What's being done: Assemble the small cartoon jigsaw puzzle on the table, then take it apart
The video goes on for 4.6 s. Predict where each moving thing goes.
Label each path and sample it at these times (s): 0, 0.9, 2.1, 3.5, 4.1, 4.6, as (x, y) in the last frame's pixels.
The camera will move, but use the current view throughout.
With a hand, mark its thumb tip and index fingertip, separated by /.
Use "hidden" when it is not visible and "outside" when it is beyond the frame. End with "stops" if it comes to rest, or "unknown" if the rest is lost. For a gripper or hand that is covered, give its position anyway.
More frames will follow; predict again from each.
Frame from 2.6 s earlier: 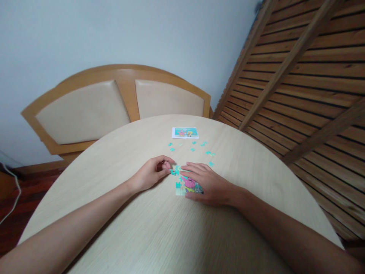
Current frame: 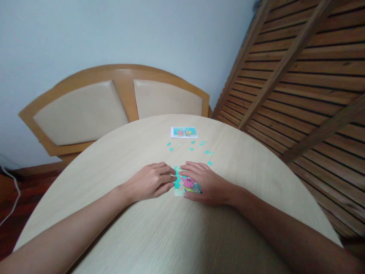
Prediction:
turquoise puzzle piece: (169, 144) (169, 144) (169, 144) (177, 164) (182, 173) (182, 180)
left hand: (174, 185)/(179, 183) (173, 189)/(179, 182) (173, 177)/(179, 175) (173, 163)/(173, 157) (186, 175)/(183, 167) (185, 180)/(183, 181)
right hand: (184, 199)/(178, 175) (185, 186)/(184, 165) (186, 191)/(181, 173) (188, 175)/(184, 167) (186, 182)/(181, 171) (187, 192)/(185, 178)

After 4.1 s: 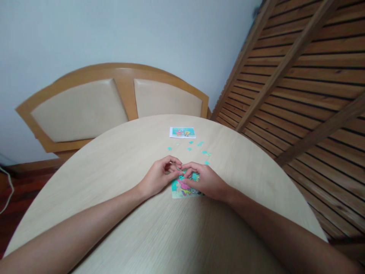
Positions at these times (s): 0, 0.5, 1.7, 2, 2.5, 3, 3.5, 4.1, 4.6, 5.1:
partly assembled cartoon jigsaw puzzle: (188, 186) (188, 186) (188, 186) (188, 186) (188, 186) (196, 181) (195, 180) (196, 180) (197, 184) (201, 190)
pale green puzzle piece: (208, 155) (208, 155) (208, 155) (208, 155) (209, 155) (210, 155) (208, 159) (206, 160) (199, 161) (189, 172)
left hand: (184, 174)/(181, 167) (182, 179)/(180, 180) (183, 186)/(182, 187) (181, 185)/(182, 186) (178, 195)/(181, 190) (180, 197)/(186, 191) (180, 198)/(186, 191) (181, 198)/(187, 192) (181, 201)/(188, 195) (185, 208)/(192, 201)
right hand: (183, 181)/(179, 170) (184, 190)/(182, 177) (184, 195)/(183, 184) (185, 195)/(183, 183) (203, 162)/(198, 160) (210, 156)/(209, 155) (209, 160)/(209, 160) (208, 161)/(206, 160) (197, 162)/(197, 161) (189, 172)/(189, 172)

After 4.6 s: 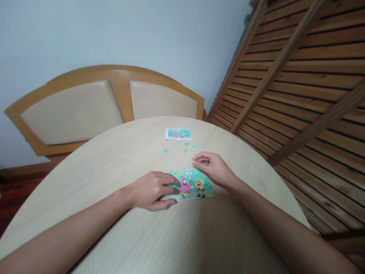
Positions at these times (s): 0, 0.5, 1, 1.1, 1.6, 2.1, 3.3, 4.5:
partly assembled cartoon jigsaw puzzle: (191, 185) (196, 191) stops
pale green puzzle piece: (193, 163) (184, 173) (183, 174) (183, 174) (184, 174) (183, 175) hidden hidden
left hand: (176, 203)/(183, 197) (180, 210)/(187, 203) (179, 209)/(187, 201) (179, 210)/(187, 202) (179, 210)/(187, 202) (180, 210)/(187, 202) (177, 189)/(182, 186) (165, 164)/(166, 155)
right hand: (192, 163)/(192, 162) (184, 174)/(184, 174) (184, 174)/(184, 174) (185, 174)/(184, 175) (185, 175)/(184, 174) (185, 176)/(182, 176) (185, 179)/(184, 178) (205, 163)/(201, 162)

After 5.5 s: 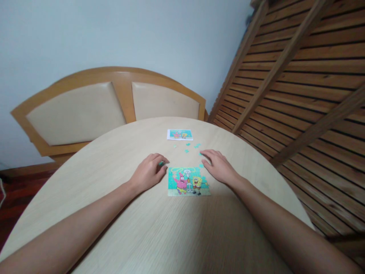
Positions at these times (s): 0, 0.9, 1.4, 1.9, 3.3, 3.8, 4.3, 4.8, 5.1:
turquoise puzzle piece: (201, 154) (208, 164) stops
light turquoise puzzle piece: (196, 146) (196, 146) (196, 146) (196, 146) (199, 154) (201, 158) (189, 161) (178, 170) (176, 168)
left hand: (166, 167)/(169, 164) (179, 203)/(186, 195) (180, 204)/(186, 194) (180, 205)/(187, 196) (179, 199)/(186, 193) (193, 225)/(200, 206) (182, 193)/(186, 190) (178, 175)/(180, 174) (172, 173)/(175, 171)
right hand: (203, 159)/(200, 153) (209, 166)/(205, 164) (201, 167)/(199, 164) (201, 165)/(201, 165) (201, 156)/(197, 154) (203, 159)/(202, 158) (191, 163)/(188, 160) (179, 175)/(180, 175) (185, 175)/(179, 168)

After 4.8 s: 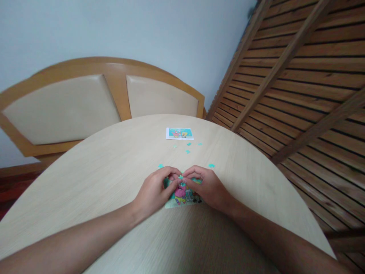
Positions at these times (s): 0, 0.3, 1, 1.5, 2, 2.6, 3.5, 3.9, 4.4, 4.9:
teal puzzle piece: (189, 144) (189, 144) (189, 144) (189, 144) (189, 144) (189, 144) (193, 150) (207, 167) (210, 174) (211, 186)
left hand: (181, 179)/(182, 178) (173, 177)/(176, 174) (172, 179)/(176, 178) (171, 178)/(175, 178) (171, 178)/(172, 177) (182, 193)/(175, 186) (183, 196)/(181, 190) stops
right hand: (182, 179)/(182, 179) (187, 179)/(181, 172) (190, 178)/(179, 171) (186, 186)/(176, 182) (179, 194)/(171, 186) (205, 169)/(190, 165) (200, 155)/(191, 154) (215, 171)/(203, 169) (212, 175)/(209, 175) (213, 184)/(215, 189)

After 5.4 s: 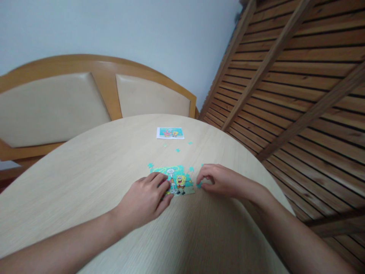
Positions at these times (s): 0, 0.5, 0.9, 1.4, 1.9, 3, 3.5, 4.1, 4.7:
teal puzzle piece: (199, 186) (198, 184) (195, 182) (194, 181) (193, 181) (193, 181) (193, 181) (193, 181) hidden
right hand: (205, 184)/(196, 186) (201, 187)/(198, 182) (198, 183)/(193, 179) (198, 184)/(193, 179) (199, 183)/(190, 179) (209, 167)/(197, 166) (206, 162)/(199, 161) (196, 154)/(188, 151) (173, 147)/(166, 149)

